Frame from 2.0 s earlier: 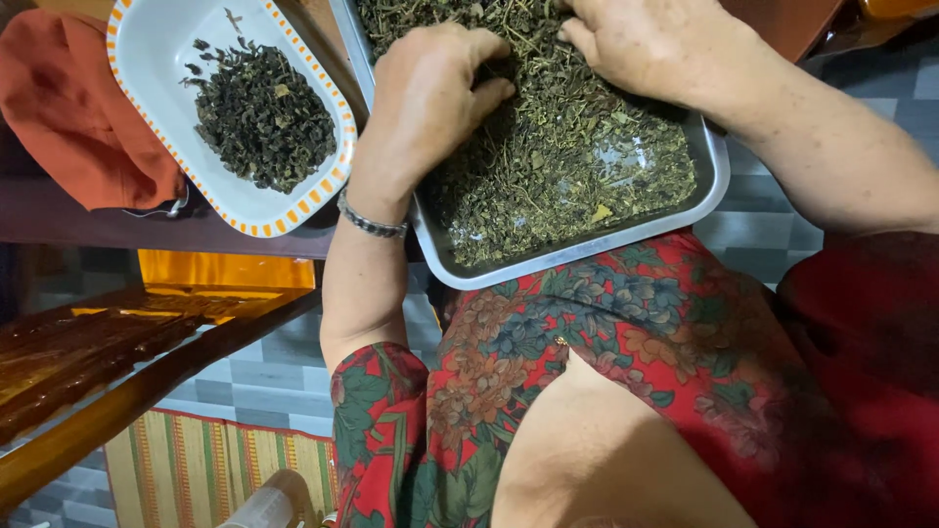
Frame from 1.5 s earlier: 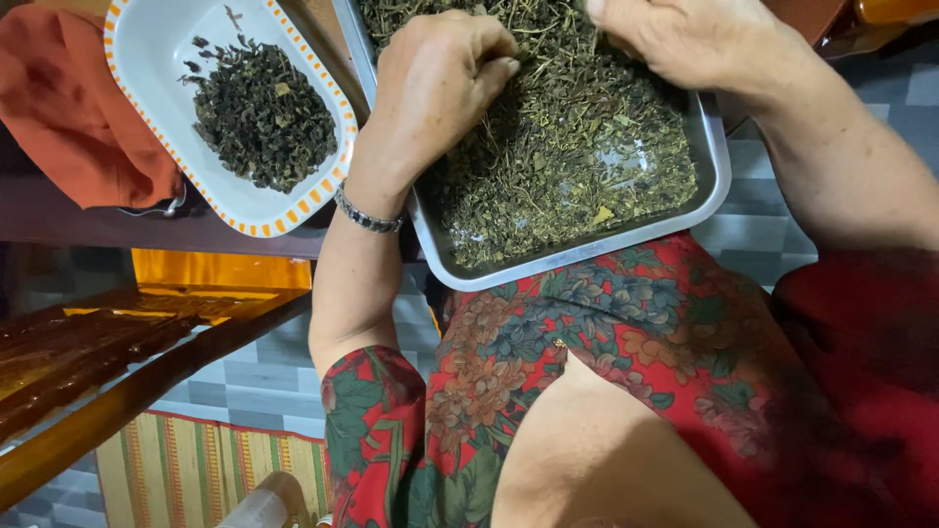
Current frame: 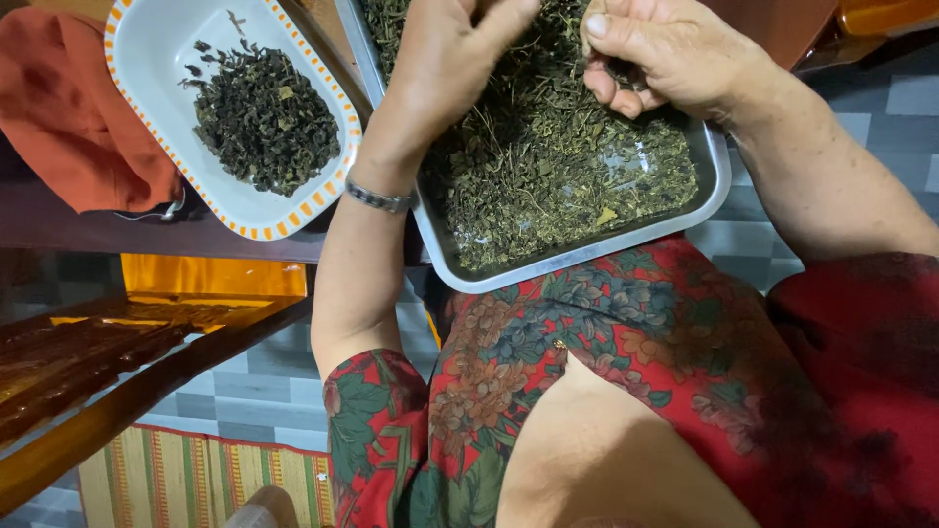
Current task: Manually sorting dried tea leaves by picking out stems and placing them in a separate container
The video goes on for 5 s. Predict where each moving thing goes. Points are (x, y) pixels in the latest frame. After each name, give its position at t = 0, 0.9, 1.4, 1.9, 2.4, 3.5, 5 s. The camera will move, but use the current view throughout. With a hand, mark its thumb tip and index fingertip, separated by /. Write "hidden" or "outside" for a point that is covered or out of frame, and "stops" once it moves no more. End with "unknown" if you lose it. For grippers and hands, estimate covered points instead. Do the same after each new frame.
small bunch of dried tea stems: (622, 70) (629, 75) (634, 78) hidden hidden (655, 74) hidden
left hand: outside/(517, 6) (524, 15)/(481, 27) (521, 143)/(523, 129) (522, 113)/(523, 107) (475, 23)/(450, 63) (514, 108)/(515, 97) (519, 121)/(523, 110)
right hand: (582, 26)/(588, 59) (551, 91)/(565, 80) (595, 60)/(601, 59) (570, 87)/(587, 88) (536, 141)/(546, 130) (630, 25)/(635, 68) (571, 96)/(584, 104)

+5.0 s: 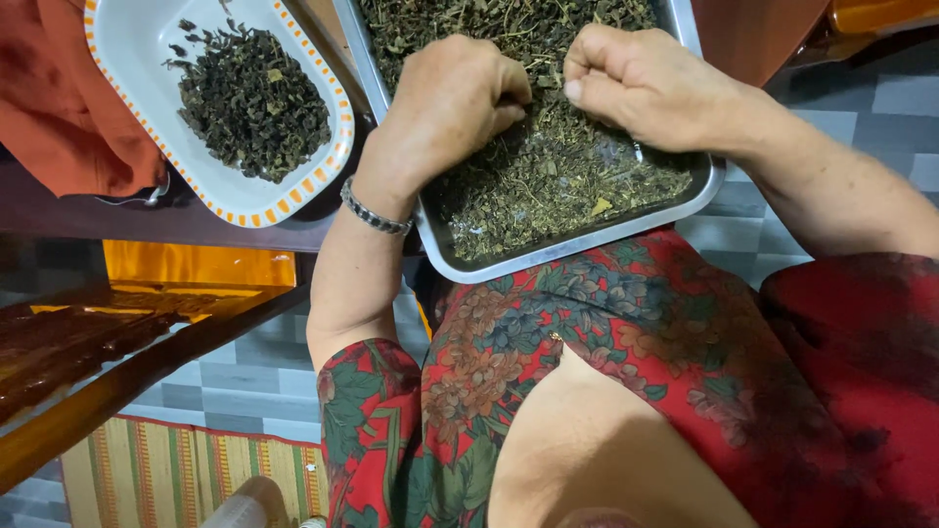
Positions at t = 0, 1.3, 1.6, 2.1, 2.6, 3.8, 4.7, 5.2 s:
left hand: (517, 112)/(520, 101) (502, 25)/(501, 55) (505, 38)/(505, 56) (545, 94)/(531, 95) (580, 188)/(566, 189) (520, 34)/(507, 69) (509, 31)/(500, 53) (525, 145)/(527, 139)
right hand: (570, 87)/(583, 95) (549, 138)/(547, 137) (544, 183)/(538, 182) (564, 134)/(565, 130) (612, 76)/(609, 80) (530, 37)/(536, 42) (545, 149)/(535, 138) (570, 117)/(570, 118)

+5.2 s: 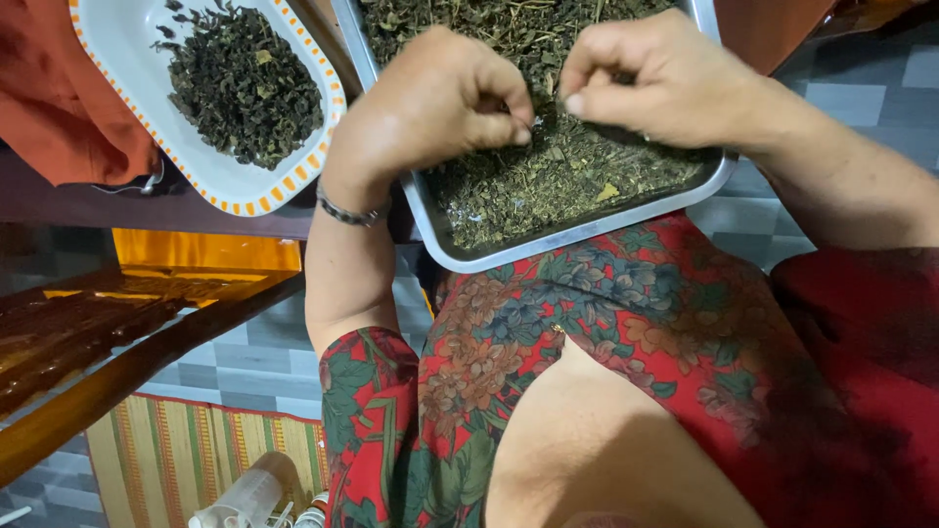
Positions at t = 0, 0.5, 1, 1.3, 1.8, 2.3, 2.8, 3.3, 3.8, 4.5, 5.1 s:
left hand: (525, 133)/(527, 127) (526, 161)/(524, 146) (526, 144)/(510, 139) (541, 130)/(523, 115) (528, 18)/(506, 74) (497, 12)/(496, 45) (534, 76)/(513, 88) (516, 131)/(513, 125) (521, 50)/(496, 69) (526, 69)/(508, 68) (544, 111)/(543, 114)
right hand: (573, 103)/(573, 103) (613, 63)/(618, 76) (604, 109)/(584, 109) (589, 124)/(579, 114) (581, 126)/(584, 118) (586, 133)/(583, 119) (575, 133)/(597, 120) (602, 101)/(605, 102) (571, 129)/(574, 117) (618, 73)/(625, 74) (605, 118)/(608, 110)

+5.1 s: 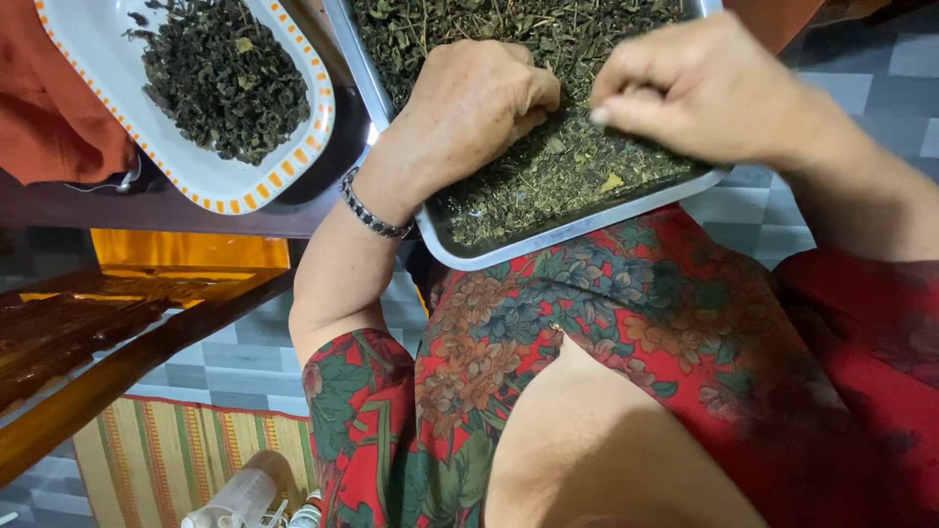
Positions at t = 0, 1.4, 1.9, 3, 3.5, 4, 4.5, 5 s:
right hand: (599, 110)/(603, 102) (579, 88)/(570, 71) (553, 101)/(544, 102) (465, 8)/(490, 18) unknown

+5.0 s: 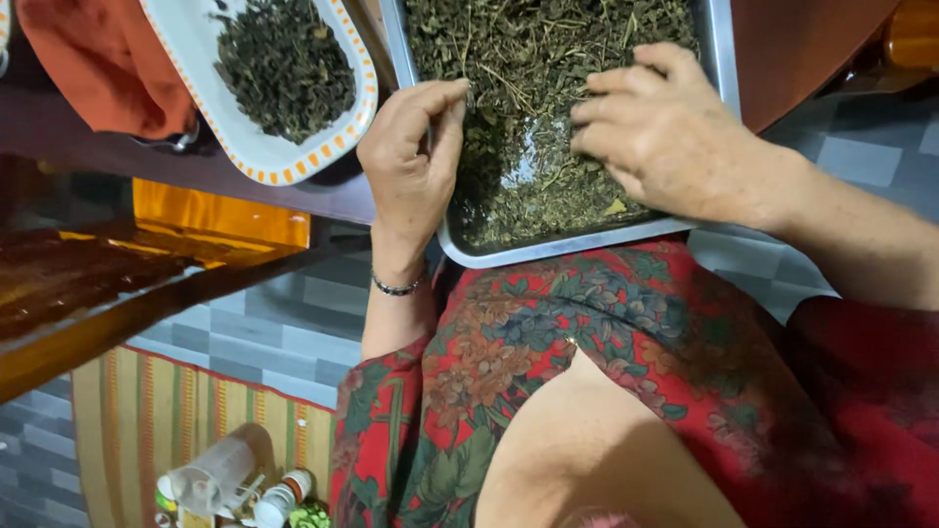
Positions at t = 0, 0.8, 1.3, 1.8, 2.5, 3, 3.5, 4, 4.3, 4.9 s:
left hand: (456, 103)/(463, 91) (494, 169)/(502, 152) (461, 144)/(471, 123) (466, 115)/(473, 112) (434, 121)/(441, 124) (428, 127)/(426, 126) (454, 107)/(443, 116) (467, 95)/(454, 107) (454, 99)/(449, 112) (441, 99)/(467, 80)
right hand: (600, 150)/(580, 147) (595, 111)/(593, 110) (534, 112)/(535, 111) (582, 100)/(535, 84) (488, 96)/(494, 88) (481, 91)/(486, 82) (527, 67)/(528, 75) (526, 107)/(516, 107) (521, 132)/(526, 129) (527, 126)/(523, 119)

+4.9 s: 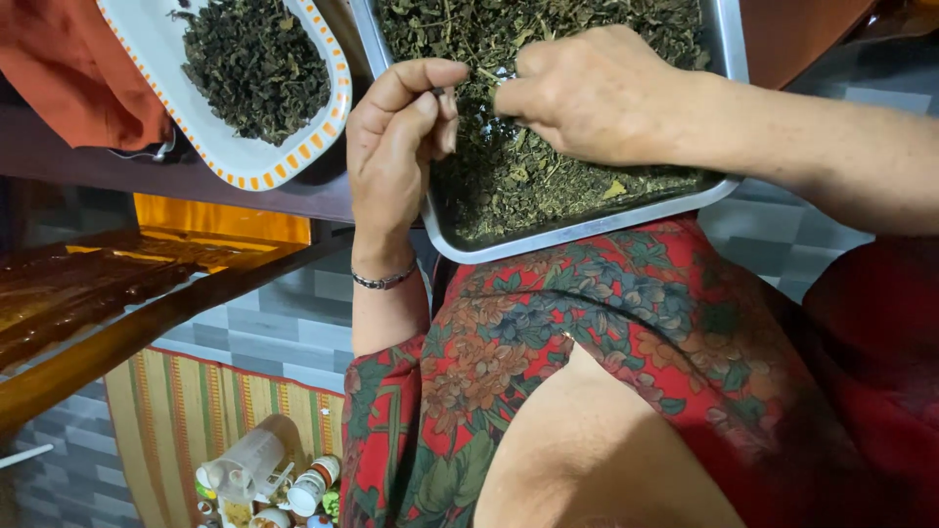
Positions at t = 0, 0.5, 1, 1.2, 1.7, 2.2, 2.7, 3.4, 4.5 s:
left hand: (431, 94)/(459, 71) (447, 105)/(459, 86) (535, 128)/(526, 116) (532, 124)/(518, 128) (528, 111)/(513, 117) (501, 94)/(498, 105) (504, 106)/(501, 109) (482, 94)/(487, 81) (525, 84)/(522, 60)
right hand: (528, 115)/(524, 106) (531, 75)/(538, 75) (611, 44)/(592, 44) (604, 47)/(597, 57) (576, 76)/(584, 71) (578, 71)/(571, 66) (576, 44)/(580, 44) (605, 119)/(618, 104) (630, 59)/(631, 49)

